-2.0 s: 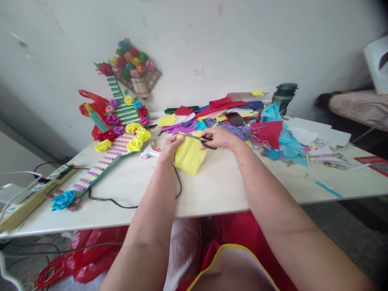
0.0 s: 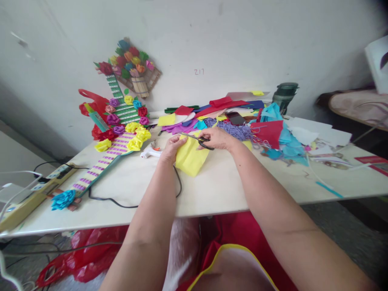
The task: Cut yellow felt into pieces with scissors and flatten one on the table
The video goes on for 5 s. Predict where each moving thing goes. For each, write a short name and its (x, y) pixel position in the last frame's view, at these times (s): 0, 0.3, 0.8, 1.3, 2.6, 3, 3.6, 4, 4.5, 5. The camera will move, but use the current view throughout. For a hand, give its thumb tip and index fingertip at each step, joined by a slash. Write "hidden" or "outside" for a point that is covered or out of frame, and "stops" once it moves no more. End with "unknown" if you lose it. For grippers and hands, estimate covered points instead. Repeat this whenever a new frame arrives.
black-handled scissors: (201, 141) (201, 141) (201, 141) (209, 128) hidden (236, 140) stops
yellow felt piece: (191, 156) (191, 156) (193, 157) (192, 154) (190, 147) (192, 146) (186, 138) (169, 132) (170, 130) (174, 130)
left hand: (186, 139)/(185, 141) (186, 139)/(186, 140) (188, 140)/(186, 142) (186, 139)/(189, 139) (180, 134)/(180, 134) (184, 135)/(183, 139) (180, 134)/(179, 133) (163, 131)/(162, 132) (165, 130)/(165, 132) (169, 132)/(168, 132)
right hand: (198, 149)/(199, 142) (198, 148)/(198, 141) (197, 149)/(199, 143) (207, 132)/(210, 130) (209, 121)/(201, 131) unknown

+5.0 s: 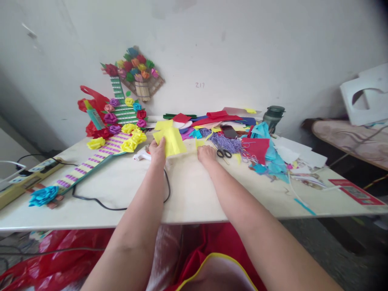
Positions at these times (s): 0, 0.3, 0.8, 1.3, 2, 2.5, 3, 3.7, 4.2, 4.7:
yellow felt piece: (170, 137) (165, 136) (170, 136) (193, 158) (195, 163) stops
yellow felt piece: (203, 144) (209, 127) (207, 133) (214, 135) (201, 147) (197, 147) (196, 148) (195, 150) (198, 152) (198, 156)
left hand: (165, 137)/(164, 137) (158, 136)/(158, 137) (164, 133)/(164, 134) (185, 152)/(182, 153) (193, 146)/(191, 139) (184, 139)/(182, 143) (180, 137)/(179, 141) (185, 140)/(185, 143) (187, 140)/(188, 146) (189, 140)/(191, 145)
right hand: (199, 150)/(198, 150) (212, 134)/(208, 136) (211, 138)/(208, 138) (223, 139)/(223, 137) (209, 139)/(209, 142) (204, 141)/(209, 144) (202, 142)/(206, 146) (201, 143)/(207, 148) (203, 140)/(212, 146) (201, 143)/(208, 148)

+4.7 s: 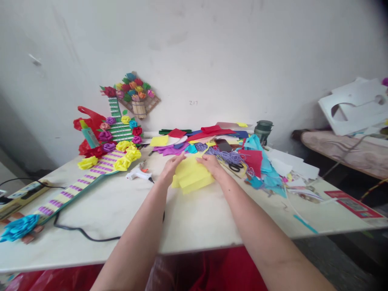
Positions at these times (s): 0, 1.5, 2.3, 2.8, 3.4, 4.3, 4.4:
yellow felt piece: (177, 183) (177, 183) (187, 180) (189, 179) (187, 180) (186, 179) (184, 181)
yellow felt piece: (193, 173) (193, 165) (205, 157) (203, 157) (201, 160) (193, 159) (191, 167)
left hand: (184, 157)/(186, 161) (183, 163)/(178, 167) (184, 177)/(173, 170) (186, 177)/(178, 173) (182, 172)/(177, 169) stops
right hand: (196, 159)/(203, 164) (201, 160)/(201, 158) (211, 155)/(212, 152) (209, 155)/(209, 153) (209, 158)/(210, 154) (202, 156)/(201, 153) (196, 163)/(194, 160)

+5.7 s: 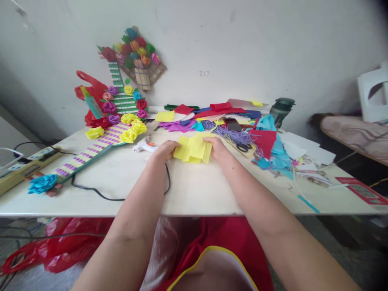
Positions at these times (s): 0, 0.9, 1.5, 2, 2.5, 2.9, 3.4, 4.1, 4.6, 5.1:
right hand: (204, 139)/(203, 136) (199, 143)/(198, 140) (199, 142)/(198, 139) (199, 139)/(198, 136) (199, 139)/(198, 136) (199, 140)/(197, 137) (199, 142)/(198, 139) (197, 146)/(198, 143) (196, 149)/(199, 140) unknown

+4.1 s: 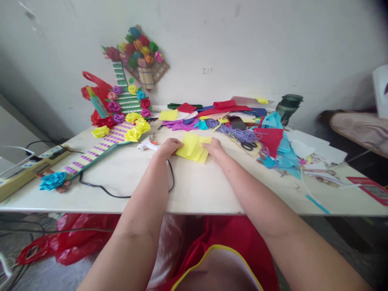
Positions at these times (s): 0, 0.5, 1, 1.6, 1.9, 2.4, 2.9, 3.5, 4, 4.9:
left hand: (183, 146)/(181, 146) (184, 146)/(181, 147) (184, 146)/(181, 146) (184, 146)/(181, 146) (184, 146)/(182, 143) (184, 142)/(183, 137) (184, 141)/(185, 139) (186, 141)/(189, 140) (185, 143)/(186, 133) (184, 146)/(186, 142)

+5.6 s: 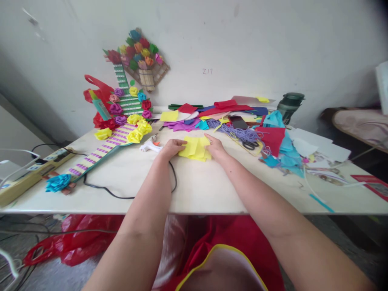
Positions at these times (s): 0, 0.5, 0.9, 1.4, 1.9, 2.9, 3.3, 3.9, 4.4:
yellow felt piece: (193, 154) (195, 151) (193, 151) (195, 152) (202, 147) stops
yellow felt piece: (196, 147) (195, 147) (193, 147) (196, 148) (202, 145) stops
right hand: (205, 148)/(205, 134) (207, 147)/(203, 136) (207, 150)/(202, 140) (210, 150)/(205, 145) (215, 143)/(214, 138) (194, 149)/(193, 144) (193, 150)/(194, 144) (203, 155)/(199, 147) unknown

